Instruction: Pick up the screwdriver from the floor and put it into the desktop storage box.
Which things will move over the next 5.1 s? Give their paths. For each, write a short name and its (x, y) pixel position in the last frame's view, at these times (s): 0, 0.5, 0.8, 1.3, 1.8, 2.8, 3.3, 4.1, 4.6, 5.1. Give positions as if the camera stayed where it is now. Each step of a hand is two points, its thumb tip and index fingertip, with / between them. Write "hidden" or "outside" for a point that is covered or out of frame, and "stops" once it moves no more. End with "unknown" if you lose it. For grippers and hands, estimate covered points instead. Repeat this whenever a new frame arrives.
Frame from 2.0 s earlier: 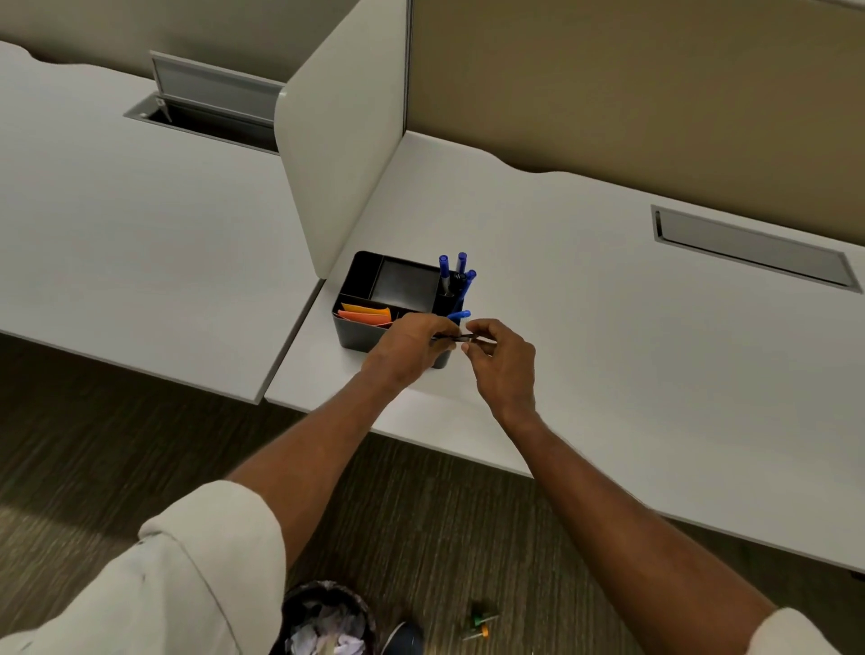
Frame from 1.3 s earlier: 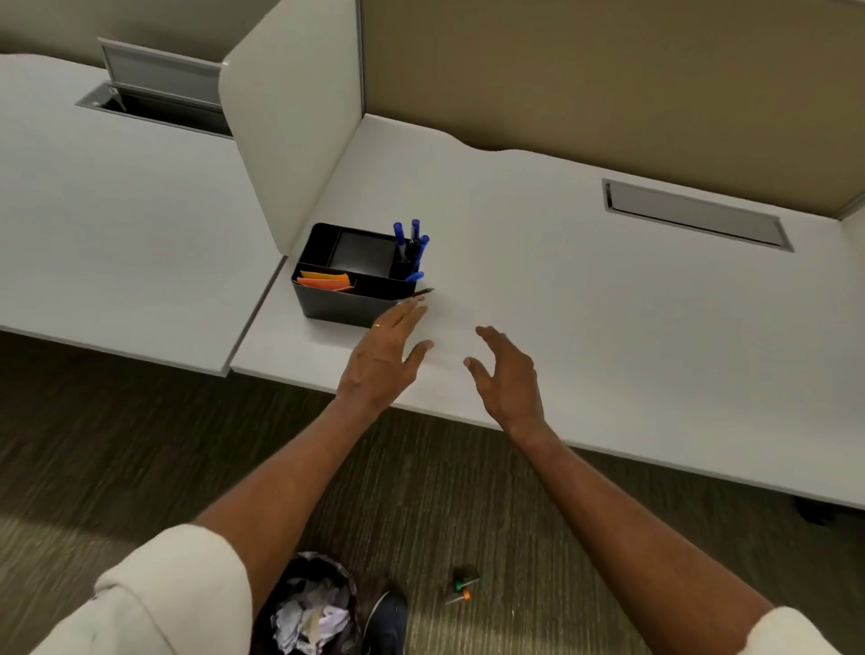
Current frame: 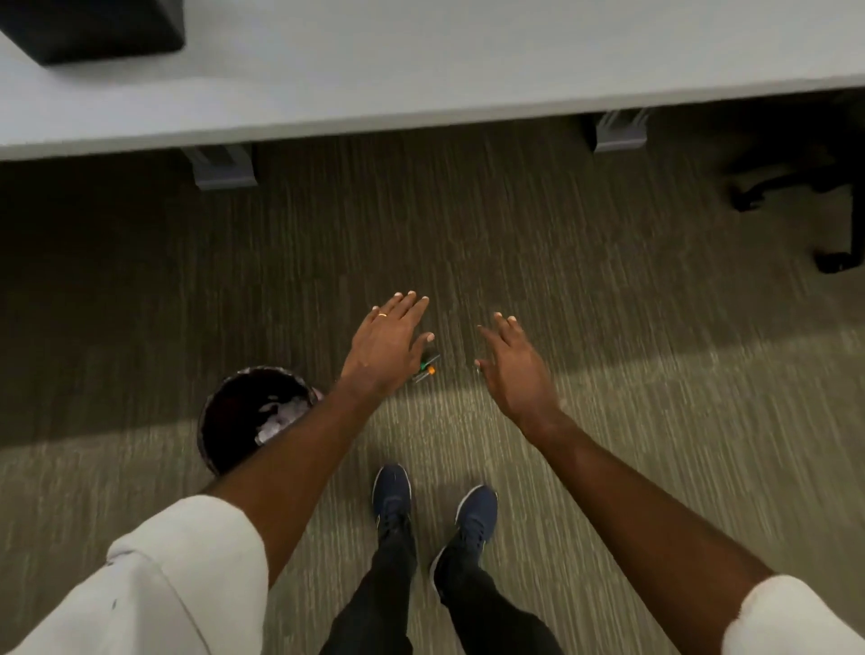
orange-capped screwdriver: (427, 373) (427, 373) (427, 373) (427, 374) (402, 351) (176, 101) outside outside outside outside
green-capped screwdriver: (428, 362) (428, 362) (428, 362) (421, 356) (413, 349) (217, 109) outside outside outside outside
left hand: (429, 332)/(421, 293) (439, 379)/(433, 354) (433, 380)/(430, 370) (422, 379)/(425, 365) (405, 360)/(399, 338) (183, 118)/(165, 79) outside outside outside outside
right hand: (482, 358)/(484, 325) (465, 370)/(454, 350) (454, 370)/(440, 354) (434, 364)/(427, 350) (414, 364)/(418, 344) (194, 140)/(186, 90) outside outside outside outside

